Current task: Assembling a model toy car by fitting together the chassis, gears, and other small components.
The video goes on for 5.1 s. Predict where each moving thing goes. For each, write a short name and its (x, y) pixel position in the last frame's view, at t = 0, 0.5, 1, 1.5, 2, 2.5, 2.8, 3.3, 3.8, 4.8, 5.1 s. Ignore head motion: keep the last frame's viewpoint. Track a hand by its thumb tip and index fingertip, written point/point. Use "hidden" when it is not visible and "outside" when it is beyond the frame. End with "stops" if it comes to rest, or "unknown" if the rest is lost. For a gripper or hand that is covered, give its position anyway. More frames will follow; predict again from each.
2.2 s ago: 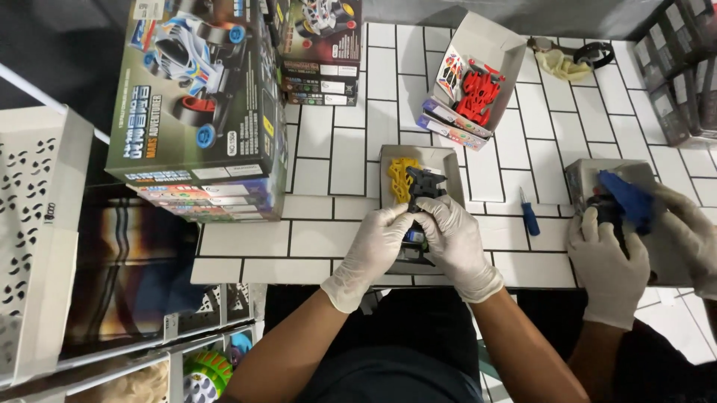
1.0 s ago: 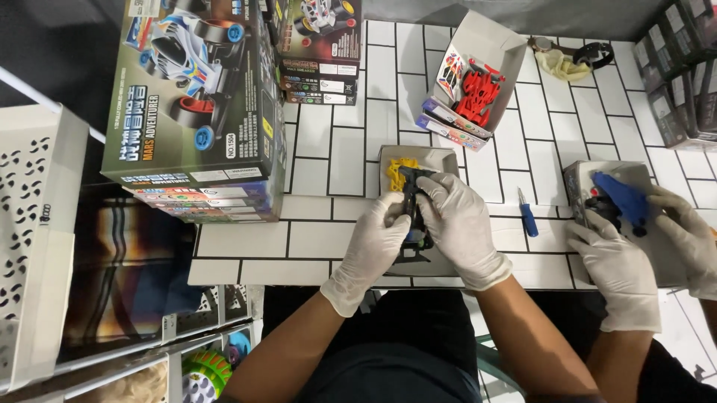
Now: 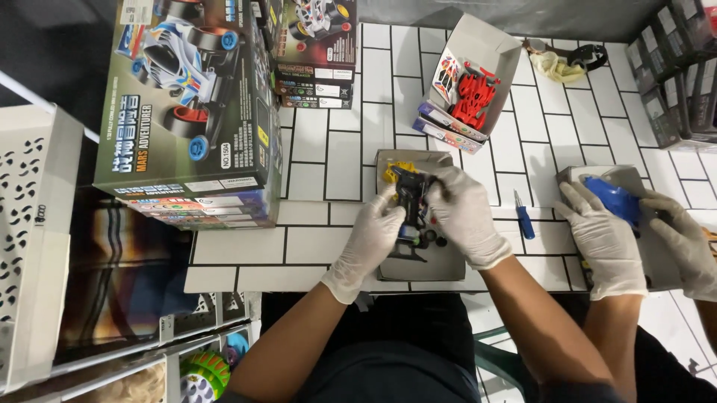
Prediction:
black toy car chassis: (409, 210) (397, 209) (400, 211) (403, 211) (395, 210) (399, 212) (399, 209) (398, 194) (407, 199) (347, 204) (346, 205)
small silver motor: (408, 233) (395, 229) (396, 233) hidden hidden hidden hidden (399, 215) hidden hidden (340, 218)
black wheel on axle: (438, 189) (445, 193) (432, 201) (415, 205) (435, 206) (417, 202) (431, 202) hidden hidden (456, 224) (445, 215)
left hand: (400, 206)/(401, 178) (394, 206)/(393, 186) (398, 208)/(398, 186) (401, 213)/(404, 189) (392, 209)/(394, 188) (395, 210)/(395, 188) (390, 205)/(391, 186) (397, 186)/(393, 168) (425, 202)/(415, 190) (355, 211)/(331, 195) (427, 207)/(413, 194)
right hand: (434, 186)/(427, 181) (439, 193)/(432, 184) (426, 201)/(426, 188) (410, 205)/(411, 202) (424, 204)/(423, 200) (413, 196)/(412, 195) (420, 197)/(420, 194) (412, 219)/(406, 216) (418, 224)/(415, 237) (452, 226)/(454, 211) (441, 216)/(446, 206)

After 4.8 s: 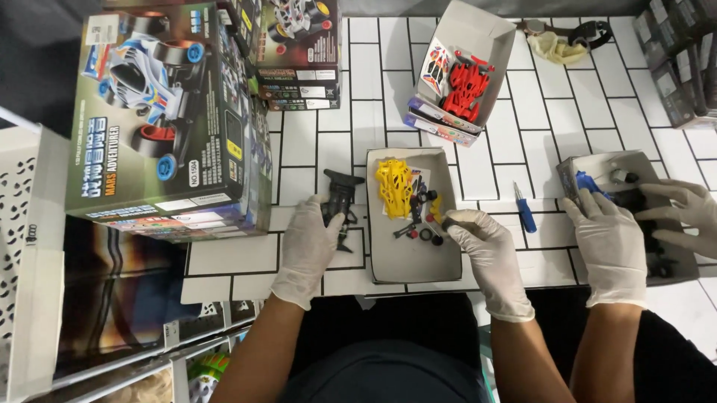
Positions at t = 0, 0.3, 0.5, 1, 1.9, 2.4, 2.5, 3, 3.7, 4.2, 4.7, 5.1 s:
black toy car chassis: (338, 208) (335, 210) (335, 210) (335, 210) (335, 210) (335, 210) (335, 210) (335, 210) (337, 200) (399, 186) (410, 232) (411, 231)
small silver motor: hidden (330, 224) (330, 224) (330, 224) (330, 224) (330, 224) (330, 224) (330, 224) (379, 206) (422, 191) (422, 222) (425, 220)
black wheel on axle: (449, 224) (437, 216) (429, 213) (419, 218) (415, 216) (423, 215) (424, 214) (432, 213) hidden hidden hidden hidden
left hand: (346, 215)/(322, 199) (414, 211)/(401, 196) (431, 203)/(441, 211) (414, 203)/(429, 205) (403, 199)/(419, 204) (403, 198)/(415, 205) (403, 198)/(415, 205) (406, 202)/(432, 211) (339, 198)/(326, 187) (406, 186)/(387, 166) (420, 230)/(422, 203) (417, 227)/(416, 209)
right hand: (444, 227)/(446, 210) (432, 217)/(437, 206) (421, 221)/(424, 212) (414, 224)/(413, 216) (410, 221)/(409, 214) (410, 219)/(412, 218) (410, 220)/(412, 218) (427, 217)/(425, 208) (421, 234)/(424, 253) (420, 213)/(420, 197) (423, 231)/(427, 211) (430, 224)/(439, 188)

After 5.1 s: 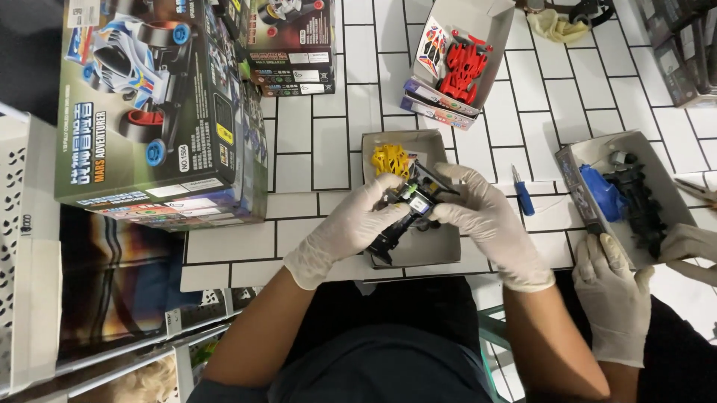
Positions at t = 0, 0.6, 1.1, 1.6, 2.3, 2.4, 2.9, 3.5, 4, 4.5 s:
black toy car chassis: (404, 215) (402, 223) (404, 225) (406, 228) (406, 234) (404, 234) (387, 215) (390, 213) (377, 225) (369, 251)
small silver motor: (419, 204) (414, 208) (414, 212) (414, 215) (415, 220) (413, 219) (390, 199) hidden hidden hidden
black wheel on axle: hidden hidden hidden hidden hidden hidden hidden (419, 208) (448, 198) (445, 192)
left hand: (411, 211)/(410, 193) (425, 206)/(419, 186) (428, 209)/(421, 188) (413, 212)/(409, 189) (411, 209)/(416, 196) (409, 208)/(413, 194) (384, 196)/(377, 180) (394, 214)/(388, 183) (381, 210)/(365, 180) (429, 211)/(428, 213)
right hand: (423, 207)/(432, 171) (421, 205)/(420, 203) (431, 211)/(428, 204) (426, 212)/(431, 206) (424, 215)/(421, 218) (429, 215)/(422, 214) (443, 213)/(433, 208) (389, 201)/(394, 201) (430, 206)/(427, 188) (425, 210)/(427, 191)

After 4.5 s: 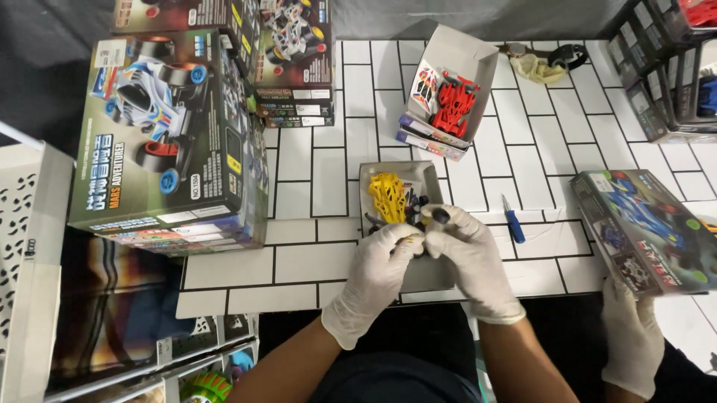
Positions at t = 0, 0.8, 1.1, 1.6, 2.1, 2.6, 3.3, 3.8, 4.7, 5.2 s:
black toy car chassis: (376, 223) (376, 223) (376, 223) (376, 223) (376, 223) (376, 223) (376, 223) (385, 249) (393, 233) (389, 233)
black wheel on axle: (439, 216) (418, 212) (431, 229) (424, 214) (425, 210) (423, 208) hidden hidden hidden hidden
left hand: (424, 234)/(423, 236) (425, 217)/(428, 204) (353, 157)/(359, 145) (412, 216)/(417, 208) (428, 184)/(440, 203) (418, 187)/(428, 201) (356, 198)/(358, 194) (386, 256)/(376, 242) (391, 251)/(390, 225) (390, 242)/(386, 220)
right hand: (421, 234)/(423, 215) (417, 222)/(409, 229) (440, 228)/(431, 234) (419, 218)/(416, 198) (420, 218)/(424, 208) (417, 213)/(420, 208) (429, 217)/(424, 214) (385, 260)/(402, 248) (404, 228)/(405, 224) (399, 226)/(402, 221)

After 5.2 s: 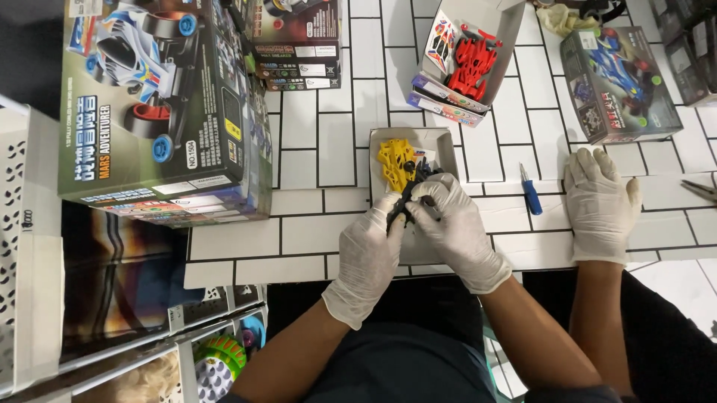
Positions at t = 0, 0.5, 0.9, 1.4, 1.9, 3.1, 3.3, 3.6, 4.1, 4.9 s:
black toy car chassis: (402, 208) (390, 209) (388, 203) stops
blue-handled screwdriver: (530, 193) (530, 193) (500, 202) (461, 215) (436, 229) (423, 228) (427, 229) (434, 230) (445, 232) (436, 241)
small silver motor: hidden (429, 208) (424, 212) (422, 207) (407, 210) hidden hidden hidden (412, 214) hidden
left hand: (401, 217)/(398, 194) (413, 216)/(389, 181) (430, 212)/(425, 207) (414, 210)/(431, 209) (407, 213)/(422, 217) (406, 206)/(420, 214) (403, 206)/(416, 211) (417, 207)/(415, 202) (417, 216)/(431, 215) (412, 207)/(428, 210)
right hand: (411, 200)/(415, 195) (433, 199)/(434, 191) (502, 184)/(512, 172) (444, 217)/(447, 211) (419, 228)/(410, 207) (419, 232)/(405, 206) (418, 237)/(410, 206) (411, 242)/(413, 205) (423, 233)/(415, 211) (422, 224)/(417, 201)

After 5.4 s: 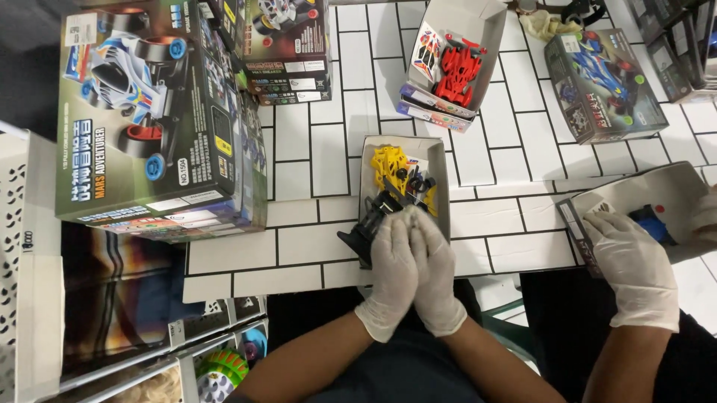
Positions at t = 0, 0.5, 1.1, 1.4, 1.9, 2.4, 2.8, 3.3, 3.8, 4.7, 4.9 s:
blue-handled screwdriver: (438, 219) (448, 196) (422, 190) (431, 183) (429, 193) stops
left hand: (399, 216)/(417, 214) (386, 169)/(405, 169) (402, 178)/(404, 159) (399, 165)/(403, 163) (387, 168)/(399, 161) (380, 165)/(394, 160) (382, 168)/(396, 157) (381, 169)/(391, 158) (394, 169)/(396, 167) (395, 171)/(397, 167) (394, 180)/(393, 163)
right hand: (414, 230)/(414, 205) (439, 195)/(441, 176) (420, 198)/(419, 182) (422, 189)/(430, 175) (482, 178)/(472, 184) (495, 189)/(482, 188) (484, 192)/(474, 187) (482, 192)/(472, 188) (471, 201)/(467, 194) (488, 219)/(481, 212) (496, 221)/(488, 214)

